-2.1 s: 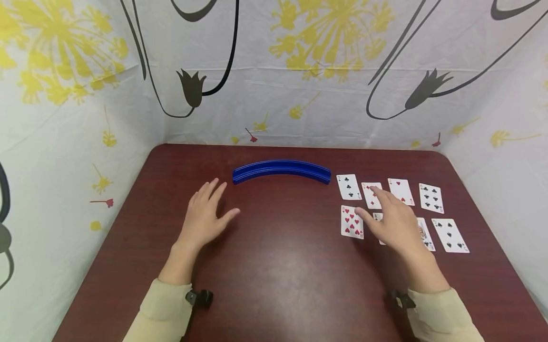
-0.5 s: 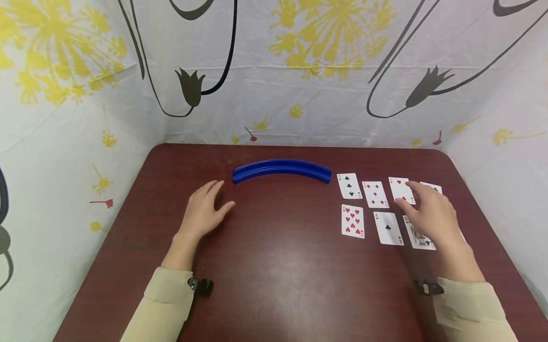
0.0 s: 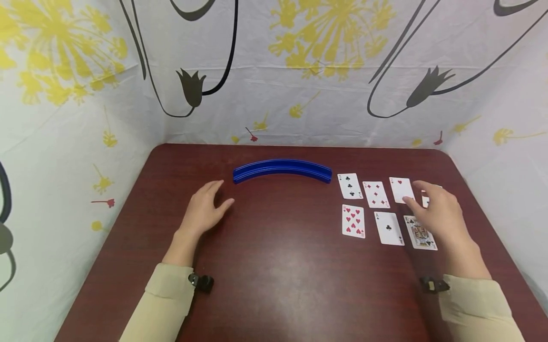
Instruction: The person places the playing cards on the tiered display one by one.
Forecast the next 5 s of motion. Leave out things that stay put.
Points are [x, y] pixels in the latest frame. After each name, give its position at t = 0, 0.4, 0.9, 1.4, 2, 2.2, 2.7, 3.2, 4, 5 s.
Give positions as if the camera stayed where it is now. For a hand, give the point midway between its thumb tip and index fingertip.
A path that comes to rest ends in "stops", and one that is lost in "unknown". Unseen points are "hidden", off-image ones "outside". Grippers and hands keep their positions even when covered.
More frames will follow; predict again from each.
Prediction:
left hand: [232, 190] [232, 189] [233, 186] [234, 183] [234, 181] stops
right hand: [415, 190] [420, 189] [420, 188] [426, 184] [432, 183] [435, 183] [442, 184] [443, 187] [443, 189] [448, 190]

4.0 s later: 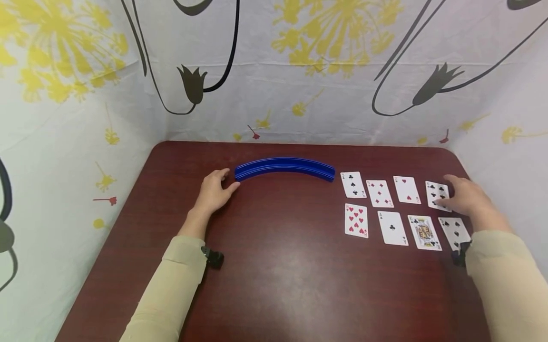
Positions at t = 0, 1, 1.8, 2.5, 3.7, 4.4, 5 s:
eight of clubs playing card: [438, 196] [443, 194] [445, 187] [441, 176] [419, 162] [406, 162] [398, 162]
right hand: [448, 189] [453, 190] [464, 180] [461, 169] [437, 154] [422, 153] [413, 154]

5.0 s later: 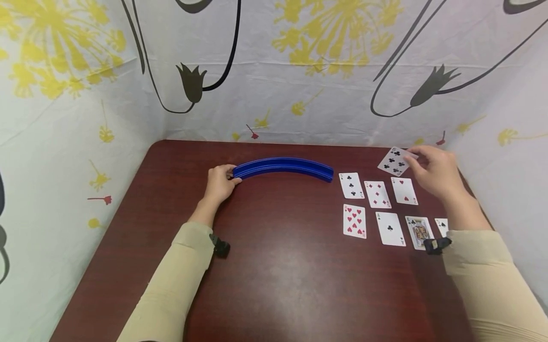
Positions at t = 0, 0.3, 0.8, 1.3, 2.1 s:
eight of clubs playing card: [396, 161] [391, 161] [382, 160] [375, 159] [362, 157]
right hand: [411, 154] [407, 153] [397, 153] [389, 151] [376, 150]

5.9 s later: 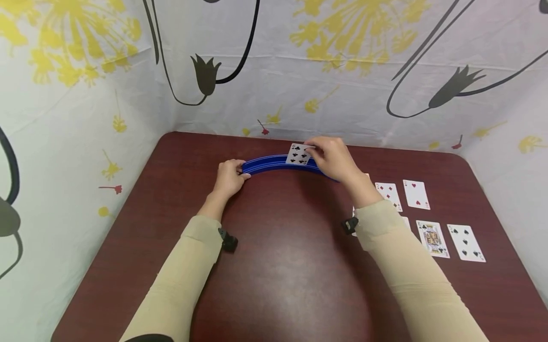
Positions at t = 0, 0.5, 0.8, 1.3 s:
eight of clubs playing card: [299, 154] [291, 155] [286, 156] [276, 156]
right hand: [309, 147] [301, 148] [296, 148] [285, 149]

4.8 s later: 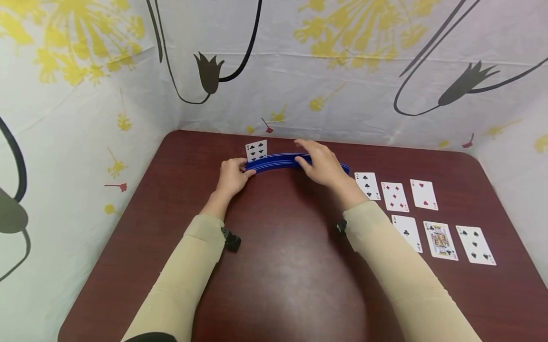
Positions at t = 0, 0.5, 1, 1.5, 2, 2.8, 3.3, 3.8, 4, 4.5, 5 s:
right hand: [300, 149] [312, 149] [332, 151] [344, 154] [355, 159] [374, 166] [384, 170] [393, 174] [398, 175] [409, 179] [420, 182]

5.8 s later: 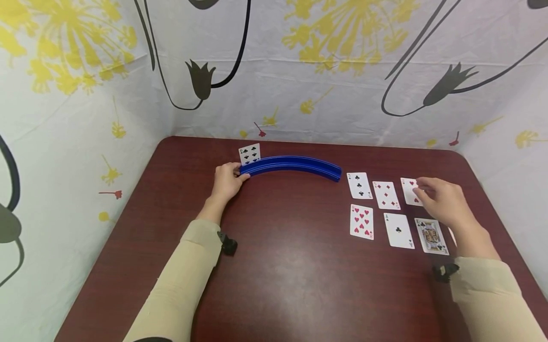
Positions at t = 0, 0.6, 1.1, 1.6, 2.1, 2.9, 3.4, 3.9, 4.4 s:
right hand: [422, 185] [435, 189] [442, 192] [450, 196] [456, 207] [466, 227] [467, 229] [470, 230] [472, 225]

